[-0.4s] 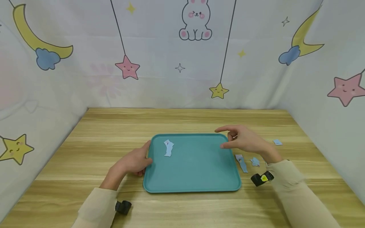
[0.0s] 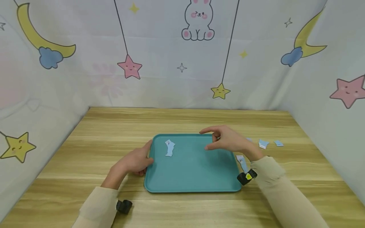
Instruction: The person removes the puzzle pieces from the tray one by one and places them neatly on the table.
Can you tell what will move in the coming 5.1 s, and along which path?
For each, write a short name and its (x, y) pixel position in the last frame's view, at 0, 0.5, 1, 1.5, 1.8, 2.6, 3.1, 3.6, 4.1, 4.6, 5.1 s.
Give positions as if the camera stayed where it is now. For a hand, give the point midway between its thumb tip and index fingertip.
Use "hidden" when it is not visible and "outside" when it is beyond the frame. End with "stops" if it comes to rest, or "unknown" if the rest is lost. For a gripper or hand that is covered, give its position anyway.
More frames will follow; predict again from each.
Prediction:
long light blue puzzle piece with dark mark: (170, 148) (170, 148) (170, 148) (170, 148) (170, 147) (175, 145) (182, 143) (190, 142) (200, 143) (212, 144) (230, 143)
right hand: (199, 140) (182, 146) (173, 148) (170, 149) (169, 148) (174, 145) (182, 144) (189, 142) (200, 142) (211, 145) (229, 145)

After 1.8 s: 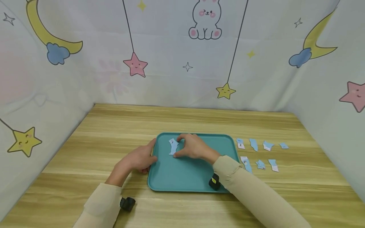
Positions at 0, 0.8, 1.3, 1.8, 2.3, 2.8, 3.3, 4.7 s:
long light blue puzzle piece with dark mark: (173, 146) (179, 144) (186, 143) (194, 142) (205, 143) (216, 145) (235, 144) (281, 156)
right hand: (172, 148) (178, 145) (186, 143) (193, 142) (204, 143) (216, 145) (234, 146) (278, 157)

